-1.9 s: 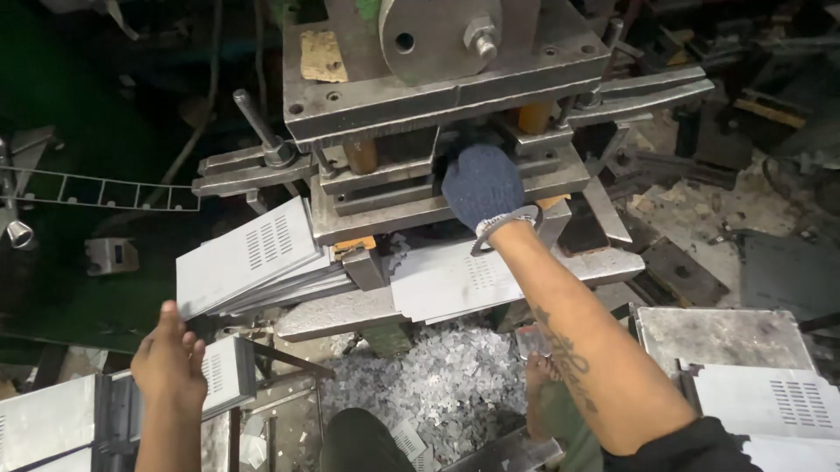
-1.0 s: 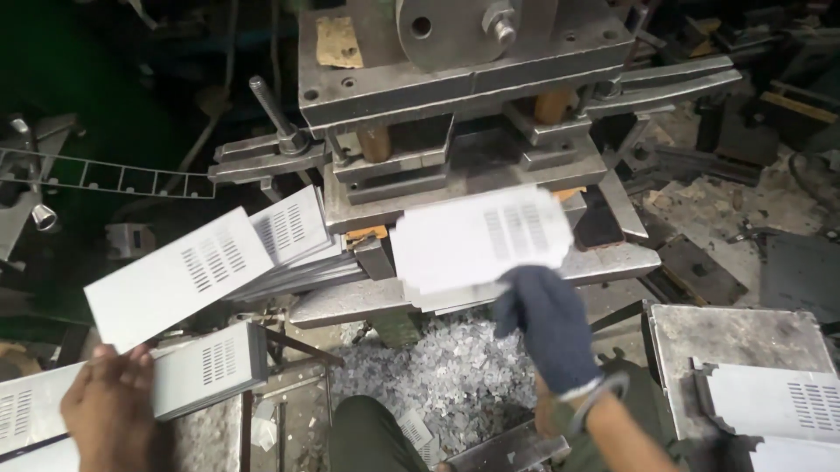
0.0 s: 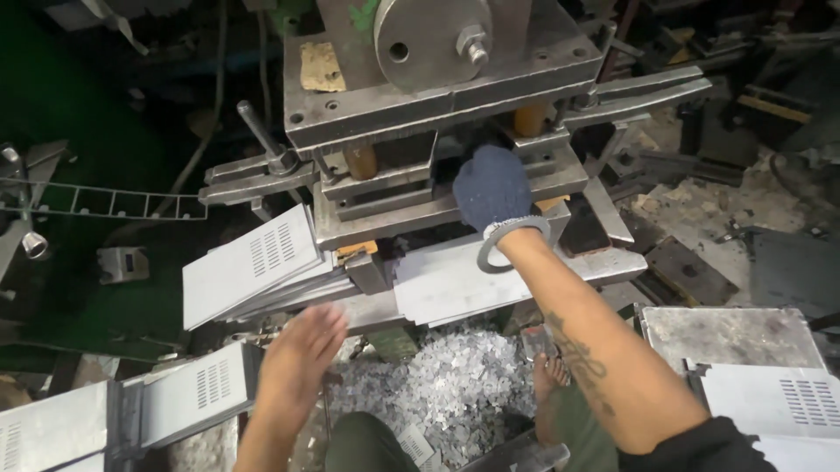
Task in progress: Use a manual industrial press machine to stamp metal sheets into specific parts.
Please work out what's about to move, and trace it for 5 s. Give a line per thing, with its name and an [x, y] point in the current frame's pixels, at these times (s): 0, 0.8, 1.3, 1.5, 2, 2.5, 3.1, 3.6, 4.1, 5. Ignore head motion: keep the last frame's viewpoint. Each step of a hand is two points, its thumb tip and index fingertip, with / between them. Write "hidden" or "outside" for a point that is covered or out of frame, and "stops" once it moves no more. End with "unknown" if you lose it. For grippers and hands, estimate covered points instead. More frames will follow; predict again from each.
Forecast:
slotted metal sheet: hidden hidden [464, 233] [464, 272] [449, 280] [449, 280] [449, 280] [449, 280] hidden hidden
slotted metal sheet: [249, 266] [239, 266] [166, 302] [229, 293] [464, 174] hidden hidden [454, 206] [460, 274] [460, 274]
slotted metal sheet: hidden hidden [269, 235] [269, 235] [269, 235] [269, 235] [238, 263] [174, 310] [404, 255] hidden
left hand: [304, 315]/[322, 309] [169, 315]/[187, 328] [104, 381]/[115, 380] [136, 357]/[153, 352] [370, 220]/[398, 217] [210, 335]/[232, 335] [173, 323]/[182, 321] [96, 386]/[109, 382] [294, 299]/[317, 293] [153, 349]/[189, 340]
right hand: [462, 164]/[469, 176] [465, 172]/[469, 172] [507, 262]/[490, 274] [496, 294]/[483, 300] [461, 204]/[462, 200] [463, 161]/[471, 170] [460, 164]/[463, 166] [490, 227]/[474, 238] [494, 299]/[483, 305] [463, 161]/[471, 170]

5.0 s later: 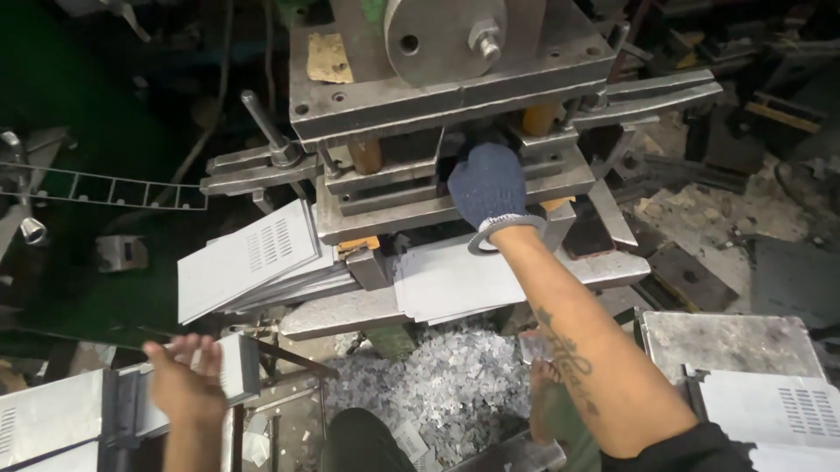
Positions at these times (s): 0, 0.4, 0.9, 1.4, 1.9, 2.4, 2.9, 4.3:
slotted metal sheet: hidden hidden [468, 159] [461, 276] [458, 281] [458, 281] [458, 281] hidden
slotted metal sheet: [247, 261] [247, 261] [247, 261] [230, 278] [221, 281] [479, 153] hidden [436, 285]
slotted metal sheet: hidden hidden hidden hidden hidden [242, 273] [242, 273] [425, 237]
left hand: [148, 348]/[184, 340] [176, 314]/[185, 322] [162, 317]/[178, 332] [162, 336]/[178, 342] [133, 356]/[154, 345] [364, 231]/[395, 230] [209, 369]/[235, 359] [323, 284]/[338, 281]
right hand: [463, 163]/[471, 172] [463, 165]/[473, 176] [470, 169]/[458, 175] [492, 291]/[478, 298] [490, 327]/[478, 328] [451, 177]/[454, 183] [460, 162]/[468, 172] [491, 296]/[480, 302]

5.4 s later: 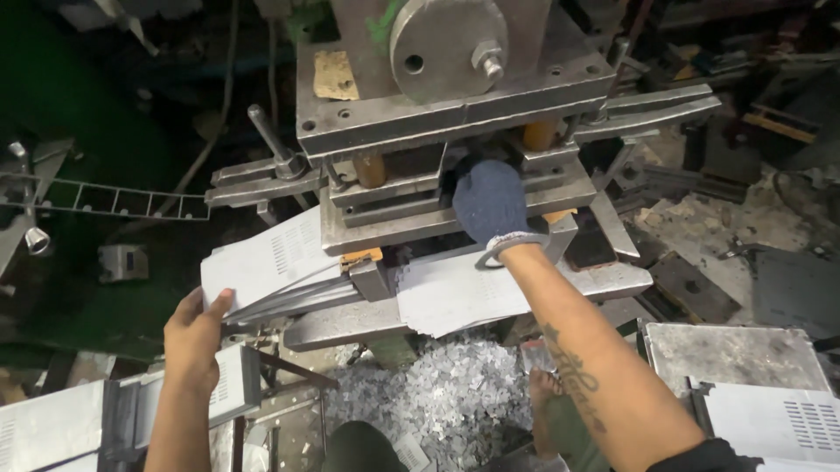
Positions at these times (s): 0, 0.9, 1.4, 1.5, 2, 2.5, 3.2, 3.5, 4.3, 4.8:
slotted metal sheet: hidden [462, 244] [464, 294] [467, 296] [467, 296] [467, 296] [467, 296] [467, 296] hidden hidden
slotted metal sheet: [265, 264] [257, 281] [245, 288] [227, 301] [350, 275] hidden hidden hidden [467, 291] [460, 296]
slotted metal sheet: hidden hidden hidden hidden [257, 273] [257, 273] [257, 273] [226, 285] [305, 296] [484, 171]
left hand: [225, 297]/[203, 293] [197, 327]/[207, 333] [188, 367]/[204, 356] [159, 375]/[169, 365] [292, 351]/[296, 344] [390, 276]/[404, 266] [193, 307]/[200, 313] [149, 343]/[157, 336] [224, 367]/[240, 354] [385, 236]/[404, 235]
right hand: [463, 180]/[472, 188] [492, 278]/[480, 285] [493, 312]/[487, 325] [498, 323]/[488, 337] [472, 343]/[457, 345] [461, 179]/[468, 188] [462, 180]/[469, 189] [465, 180]/[473, 191] [492, 318]/[478, 319] [470, 200]/[472, 201]

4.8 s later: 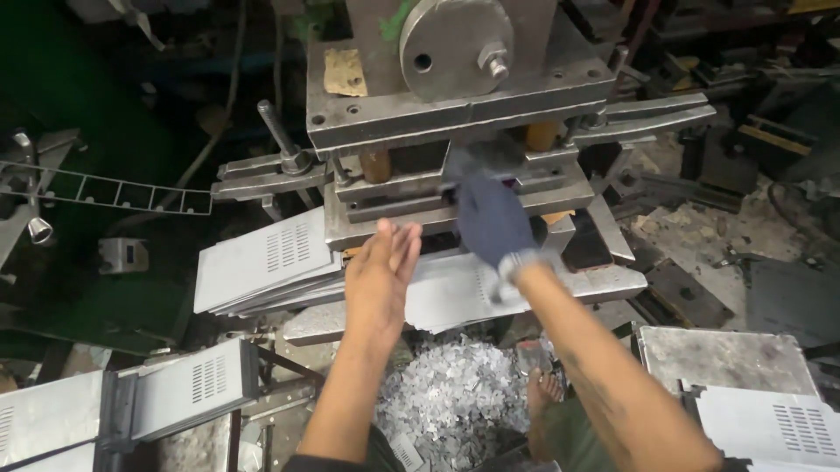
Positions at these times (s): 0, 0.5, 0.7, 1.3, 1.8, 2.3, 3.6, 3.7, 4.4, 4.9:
slotted metal sheet: [479, 164] hidden hidden hidden [464, 280] [453, 289] [453, 289] [453, 289] hidden hidden
slotted metal sheet: [262, 261] [262, 261] [262, 261] [230, 279] [254, 312] [468, 186] hidden hidden [460, 284] [452, 286]
slotted metal sheet: hidden hidden hidden hidden [252, 258] [252, 258] [248, 267] [247, 266] [186, 295] [463, 184]
left hand: [380, 226]/[399, 227] [157, 326]/[168, 330] [181, 299]/[186, 305] [152, 347]/[165, 345] [179, 391]/[194, 383] [379, 232]/[397, 229] [175, 319]/[190, 328] [177, 315]/[186, 325] [79, 363]/[100, 357] [373, 232]/[393, 227]
right hand: [466, 193]/[467, 195] [458, 177]/[467, 185] [456, 176]/[464, 185] [473, 187]/[475, 189] [497, 311]/[481, 314] [464, 223]/[458, 226] [468, 186]/[472, 186] [478, 187]/[475, 185] [491, 314]/[482, 328] [460, 205]/[460, 211]

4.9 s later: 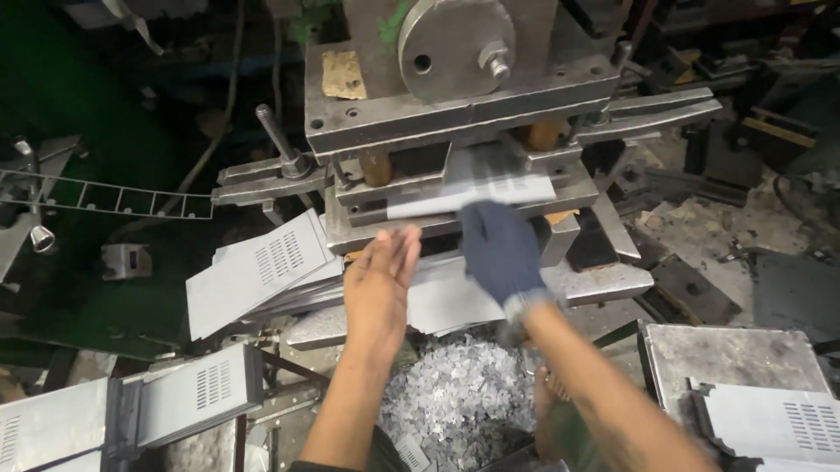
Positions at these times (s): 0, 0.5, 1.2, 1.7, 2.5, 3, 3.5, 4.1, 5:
slotted metal sheet: [470, 187] hidden hidden [469, 285] [464, 288] [464, 288] [464, 288] hidden hidden
slotted metal sheet: [257, 275] [257, 275] [260, 276] [210, 313] hidden hidden hidden [471, 279] [466, 286]
slotted metal sheet: hidden hidden hidden [265, 260] [265, 260] [265, 260] [255, 276] [284, 277] hidden
left hand: [380, 236]/[400, 231] [237, 361]/[258, 358] [183, 342]/[198, 344] [119, 382]/[143, 374] [346, 302]/[365, 298] [167, 338]/[193, 338] [184, 333]/[200, 337] [182, 346]/[202, 340] [259, 351]/[271, 346]
right hand: [466, 209]/[467, 215] [465, 173]/[473, 183] [485, 194]/[486, 189] [496, 307]/[480, 315] [465, 175]/[473, 187] [473, 173]/[479, 183] [485, 191]/[488, 189] [505, 305]/[494, 316] [470, 171]/[477, 182]

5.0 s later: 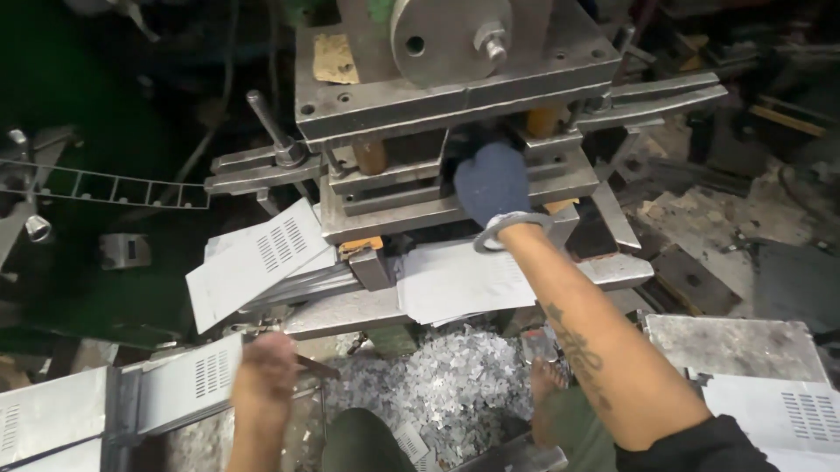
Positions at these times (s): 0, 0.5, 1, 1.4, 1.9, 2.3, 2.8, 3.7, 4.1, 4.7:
slotted metal sheet: [257, 264] [256, 260] [219, 300] [250, 276] [443, 190] [446, 207] [476, 179] hidden hidden [470, 275]
slotted metal sheet: hidden hidden [267, 255] [267, 255] [267, 255] [267, 255] [267, 255] [260, 259] [245, 296] [285, 289]
left hand: [257, 344]/[268, 338] [198, 313]/[214, 317] [185, 384]/[183, 378] [177, 354]/[195, 344] [343, 221]/[363, 223] [357, 247]/[371, 246] [390, 216]/[403, 212] [196, 314]/[217, 311] [193, 366]/[202, 363] [205, 354]/[227, 345]
right hand: [468, 161]/[475, 173] [469, 164]/[476, 176] [479, 177]/[470, 172] [498, 300]/[483, 306] [464, 217]/[461, 226] [457, 278]/[451, 269] [467, 213]/[462, 213] [464, 163]/[472, 174] [482, 178]/[484, 178] [505, 297]/[490, 304]

